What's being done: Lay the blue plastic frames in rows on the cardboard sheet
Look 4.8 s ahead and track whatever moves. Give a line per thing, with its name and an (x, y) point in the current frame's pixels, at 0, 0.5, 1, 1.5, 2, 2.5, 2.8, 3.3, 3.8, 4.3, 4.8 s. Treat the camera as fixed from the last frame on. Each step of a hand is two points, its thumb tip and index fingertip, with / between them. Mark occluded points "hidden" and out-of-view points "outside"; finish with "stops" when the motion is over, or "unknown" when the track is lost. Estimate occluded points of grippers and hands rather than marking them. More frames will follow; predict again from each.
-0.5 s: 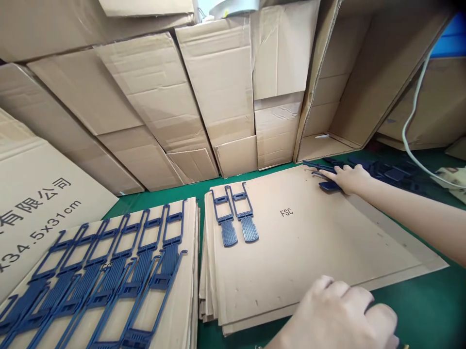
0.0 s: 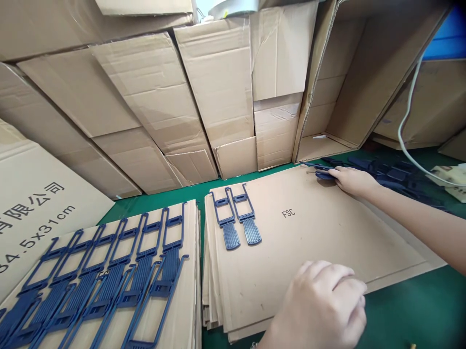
blue plastic frame: hidden (332, 127) (331, 250) (307, 245) (298, 202) (290, 213) (283, 210) (277, 210) (270, 209) stops
blue plastic frame: hidden (352, 137) (317, 227) (285, 228) (255, 219) (241, 216) (231, 216) (224, 225) (231, 230) (300, 251) (339, 261)
blue plastic frame: hidden hidden (286, 215) (260, 216) (235, 223) (224, 225) (215, 227) (207, 233) (216, 237) (281, 234) (283, 234)
left hand: (359, 304)/(367, 293) (331, 276)/(342, 261) (290, 239)/(278, 216) (292, 239)/(261, 216) (265, 227)/(240, 216) (250, 224)/(229, 214) (241, 226)/(225, 216) (242, 238)/(210, 227) (245, 240)/(219, 227) (301, 272)/(281, 237) (275, 252)/(283, 248)
right hand: (336, 177)/(328, 175) (338, 136)/(338, 129) (312, 207)/(305, 201) (295, 225)/(279, 214) (302, 210)/(297, 202) (302, 218)/(299, 201) (288, 235)/(284, 216) (289, 240)/(282, 225) (281, 239)/(275, 224) (320, 205)/(309, 203) (337, 202)/(324, 194)

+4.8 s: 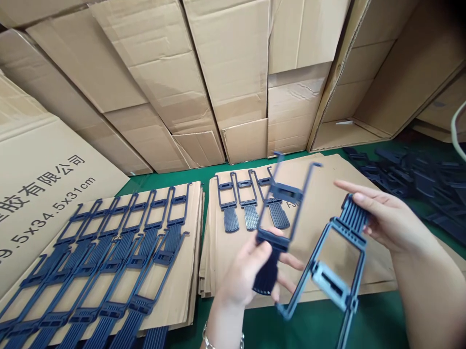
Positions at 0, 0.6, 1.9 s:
blue plastic frame: (339, 257) (331, 193) (293, 191)
blue plastic frame: (280, 223) (223, 212) (232, 216)
left hand: (268, 240)/(279, 237) (223, 223)/(228, 211) (246, 228)/(234, 210)
right hand: (349, 196)/(335, 186) (356, 200)/(355, 198) (304, 217)/(297, 204)

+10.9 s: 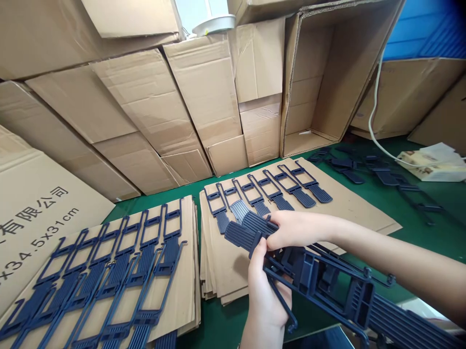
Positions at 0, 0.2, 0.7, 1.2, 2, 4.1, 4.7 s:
blue plastic frame: (357, 299) (350, 292) (300, 249) (267, 254) (291, 253) (230, 265) (232, 268)
blue plastic frame: (280, 254) (273, 256) (235, 250) (205, 258) (209, 260) (144, 302) (160, 289)
left hand: (264, 238)/(268, 230) (258, 243)/(259, 235) (225, 240)/(225, 231) (198, 249)/(202, 238) (202, 255)/(210, 248) (133, 296)/(145, 278) (151, 285)/(158, 276)
right hand: (268, 246)/(266, 244) (264, 246)/(266, 245) (251, 209)/(244, 221) (297, 259)/(278, 229) (336, 263)/(319, 256) (241, 333)/(225, 319) (245, 321)/(235, 331)

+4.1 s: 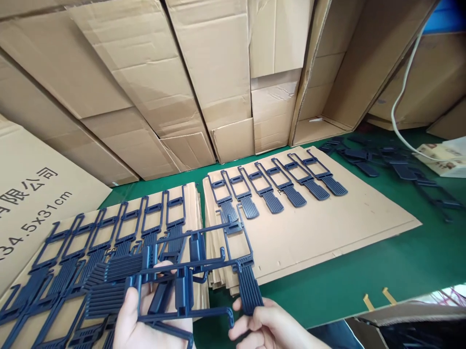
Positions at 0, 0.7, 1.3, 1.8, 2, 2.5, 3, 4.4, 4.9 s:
blue plastic frame: (240, 257) (246, 261) (245, 257) (246, 248) stops
blue plastic frame: hidden hidden hidden hidden hidden (364, 279) hidden (269, 249) (268, 245)
blue plastic frame: (149, 296) (167, 284) (170, 284) (217, 271) (268, 278) (288, 294) (184, 285) (201, 275) (210, 275)
left hand: (136, 291)/(149, 270) (156, 279)/(164, 270) (156, 279)/(166, 270) (211, 263)/(219, 259) (266, 270)/(268, 267) (294, 285)/(287, 254) (184, 283)/(177, 252) (198, 271)/(196, 244) (208, 268)/(203, 243)
right hand: (253, 325)/(234, 309) (256, 313)/(247, 324) (251, 282)/(245, 308) (310, 309)/(303, 322) (320, 226)/(308, 245) (351, 224)/(343, 236) unknown

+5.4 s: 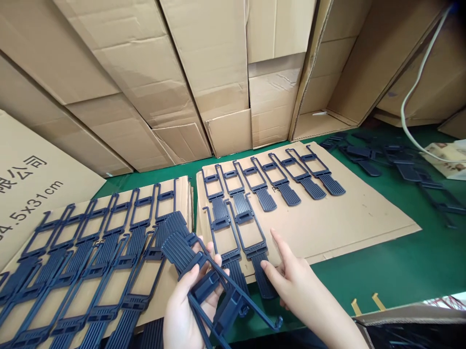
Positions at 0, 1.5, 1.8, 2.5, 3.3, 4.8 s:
blue plastic frame: (202, 273) hidden (348, 306) (297, 241) (287, 239) (280, 221)
blue plastic frame: hidden (296, 302) (262, 289) (184, 260) (197, 259) (321, 261)
left hand: (203, 269)/(200, 243) (320, 338)/(302, 284) unknown
right hand: (264, 260)/(270, 232) (332, 316)/(316, 279) (375, 254)/(365, 241) (313, 287)/(305, 266) (295, 282)/(297, 258) (372, 269)/(353, 260)

